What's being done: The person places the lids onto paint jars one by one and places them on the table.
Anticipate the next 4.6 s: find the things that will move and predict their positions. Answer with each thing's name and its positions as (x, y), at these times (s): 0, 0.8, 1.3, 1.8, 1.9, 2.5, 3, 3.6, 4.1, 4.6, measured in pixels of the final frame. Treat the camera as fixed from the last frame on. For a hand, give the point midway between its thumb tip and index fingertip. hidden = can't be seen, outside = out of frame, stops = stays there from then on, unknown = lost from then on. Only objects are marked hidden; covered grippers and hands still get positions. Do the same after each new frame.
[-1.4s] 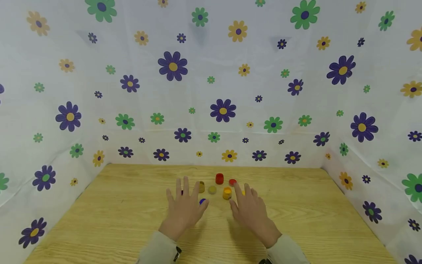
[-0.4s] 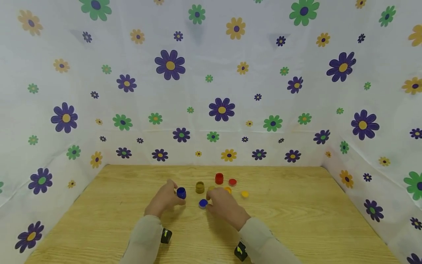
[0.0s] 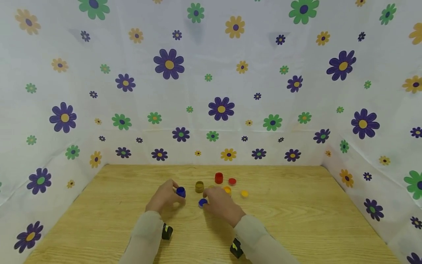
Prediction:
small blue paint jar: (181, 192) (187, 193) (196, 196) (208, 204) (210, 206) (214, 210) (214, 211) (216, 211) (217, 212) (217, 215)
blue jar lid: (203, 202) (204, 206) (212, 200) (224, 198) (226, 200) (230, 206) (230, 205) (231, 204) (226, 207) (222, 209)
left hand: (177, 191) (183, 192) (192, 195) (204, 203) (206, 204) (209, 209) (210, 209) (211, 209) (212, 210) (213, 212)
right hand: (198, 198) (195, 202) (202, 197) (212, 195) (213, 197) (217, 204) (218, 202) (218, 202) (215, 204) (211, 207)

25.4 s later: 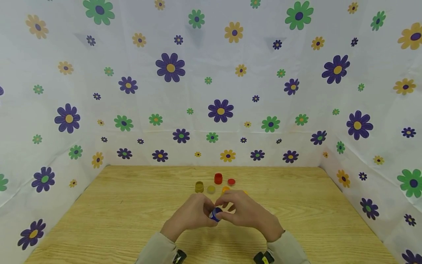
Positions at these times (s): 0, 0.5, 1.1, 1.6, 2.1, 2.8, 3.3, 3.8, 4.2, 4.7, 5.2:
small blue paint jar: (214, 216) (214, 215) (214, 215) (214, 216) (214, 215) (214, 215) (203, 206) (188, 203) (181, 205) (180, 205) hidden
blue jar lid: (218, 212) (219, 212) (218, 212) (218, 212) (218, 212) (218, 212) (205, 204) (190, 199) (181, 202) (180, 202) hidden
left hand: (211, 215) (211, 213) (211, 214) (211, 214) (210, 214) (210, 215) (200, 205) (186, 201) (178, 203) (178, 201) (193, 185)
right hand: (209, 207) (210, 211) (208, 211) (208, 210) (208, 210) (208, 210) (212, 198) (213, 199) stops

